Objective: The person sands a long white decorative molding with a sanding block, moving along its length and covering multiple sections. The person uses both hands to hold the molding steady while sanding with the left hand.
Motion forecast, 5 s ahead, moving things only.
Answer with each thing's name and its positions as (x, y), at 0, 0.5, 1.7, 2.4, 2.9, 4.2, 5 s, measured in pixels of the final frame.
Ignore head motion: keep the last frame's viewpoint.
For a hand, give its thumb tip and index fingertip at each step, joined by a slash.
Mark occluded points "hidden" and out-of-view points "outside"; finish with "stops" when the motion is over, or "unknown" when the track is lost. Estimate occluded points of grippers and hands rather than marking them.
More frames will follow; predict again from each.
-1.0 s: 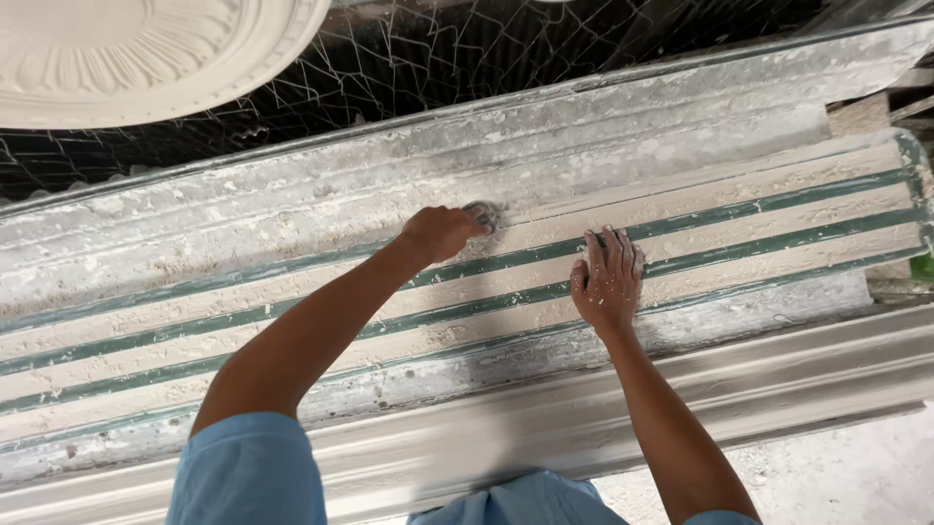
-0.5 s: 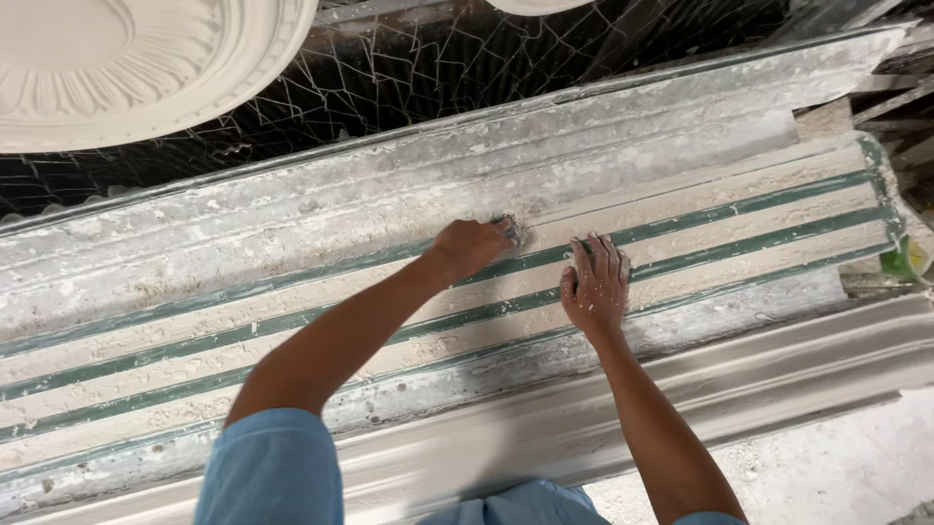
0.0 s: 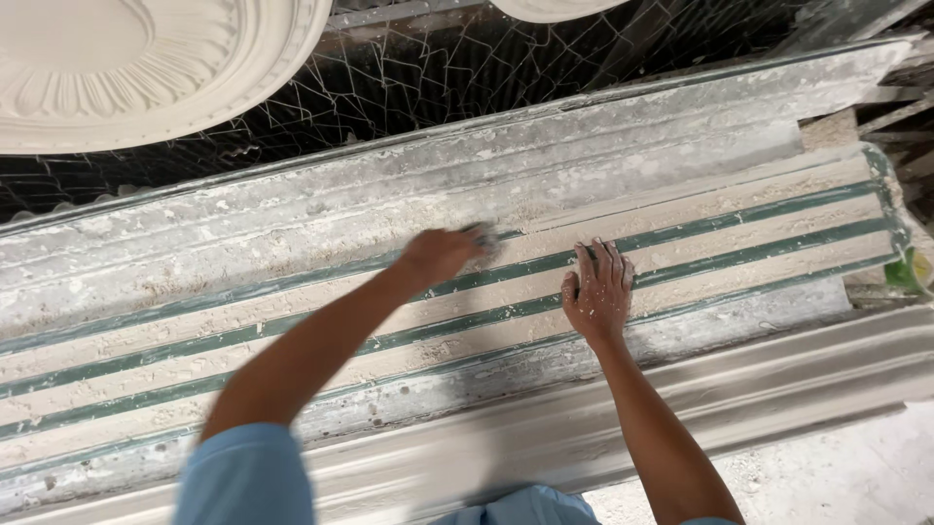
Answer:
small gray sanding block: (482, 239) (500, 231) (497, 236) (536, 226) (541, 222) (540, 219) (596, 215)
left hand: (458, 256)/(476, 258) (473, 244)/(498, 245) (477, 248)/(512, 239) (508, 243)/(542, 242) (511, 236)/(546, 234) (515, 234)/(552, 233) (585, 228)/(606, 228)
right hand: (573, 274)/(580, 245) (574, 273)/(581, 245) (652, 234)/(654, 228) (665, 246)/(670, 216) stops

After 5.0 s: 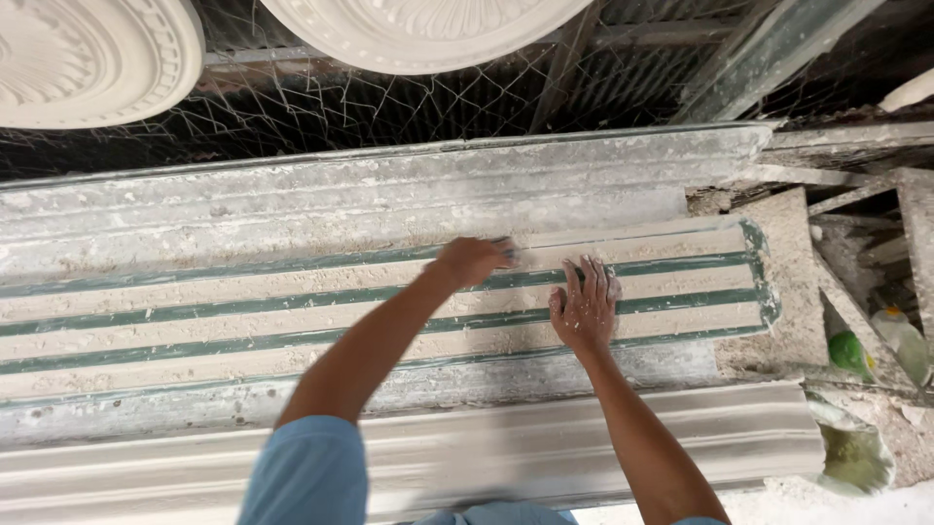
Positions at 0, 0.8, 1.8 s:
small gray sanding block: (502, 254) (428, 255) hidden
left hand: (488, 264)/(512, 267) (410, 268)/(443, 265) (399, 245)/(400, 250)

